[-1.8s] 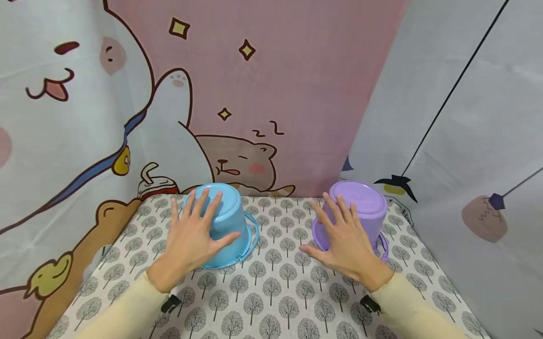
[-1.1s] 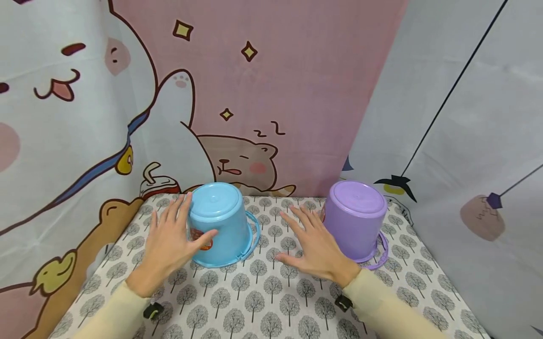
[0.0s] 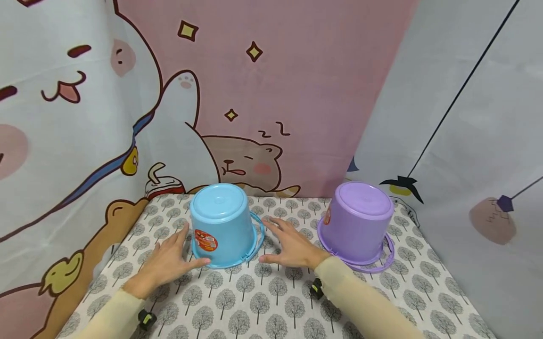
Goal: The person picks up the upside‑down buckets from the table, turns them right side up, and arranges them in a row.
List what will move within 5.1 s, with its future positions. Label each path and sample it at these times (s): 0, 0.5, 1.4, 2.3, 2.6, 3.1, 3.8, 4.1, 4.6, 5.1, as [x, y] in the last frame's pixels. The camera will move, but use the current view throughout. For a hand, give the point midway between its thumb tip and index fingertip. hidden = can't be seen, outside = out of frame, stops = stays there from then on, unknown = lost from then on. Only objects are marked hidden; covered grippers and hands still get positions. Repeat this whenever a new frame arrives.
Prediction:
light blue plastic bucket: [222, 225] [222, 225] [223, 226] [222, 226] [224, 222] [225, 216] [231, 208] [234, 204] [236, 211] [236, 211]
left hand: [203, 241] [208, 248] [209, 249] [211, 246] [215, 245] [209, 236] [208, 230] [207, 228] [208, 226] [204, 218]
right hand: [266, 239] [265, 243] [267, 229] [258, 241] [259, 238] [262, 232] [269, 229] [274, 223] [275, 220] [277, 213]

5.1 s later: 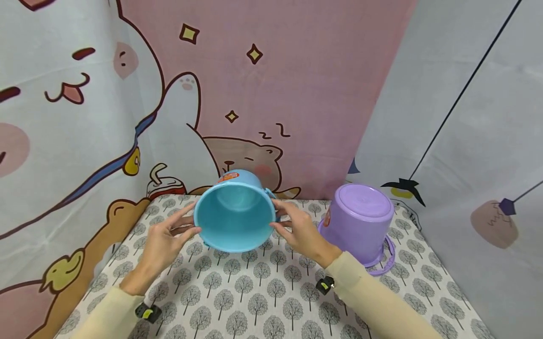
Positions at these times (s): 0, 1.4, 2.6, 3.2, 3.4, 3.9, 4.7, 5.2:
light blue plastic bucket: [234, 211] [231, 210] [220, 213] stops
left hand: [203, 218] [203, 212] [190, 201] [196, 197] [210, 202] [259, 231] [311, 255] [319, 244]
right hand: [276, 214] [269, 213] [255, 206] [277, 215] [286, 224] [316, 249] [380, 268] [396, 257]

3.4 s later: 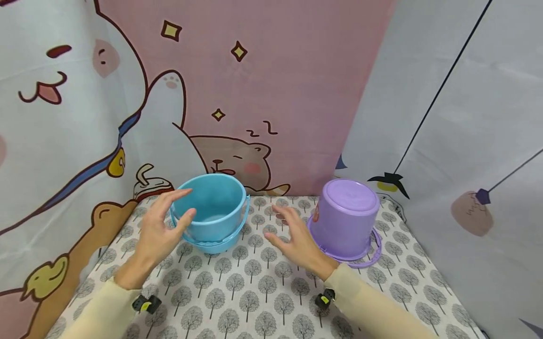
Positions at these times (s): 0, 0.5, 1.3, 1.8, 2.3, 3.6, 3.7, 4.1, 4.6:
purple plastic bucket: [344, 219] [344, 219] [344, 219] [344, 219] [344, 219] [343, 217] [343, 216] [340, 215] [337, 211]
left hand: [197, 202] [248, 229] [300, 251] [308, 240] [319, 238] [321, 233] [321, 233] [321, 232] [321, 228]
right hand: [275, 221] [305, 244] [367, 261] [382, 249] [381, 248] [367, 234] stops

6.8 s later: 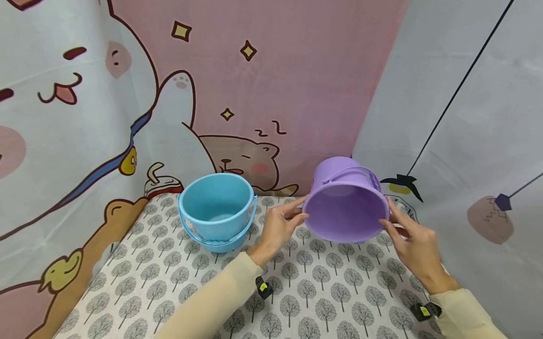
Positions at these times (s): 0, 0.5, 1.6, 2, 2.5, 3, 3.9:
purple plastic bucket: [345, 201] [340, 203] [321, 206] [320, 207] [317, 209] [315, 212] [315, 215]
left hand: [315, 207] [309, 206] [297, 207] stops
right hand: [391, 211] [387, 216] [364, 213] [363, 210] [360, 207] stops

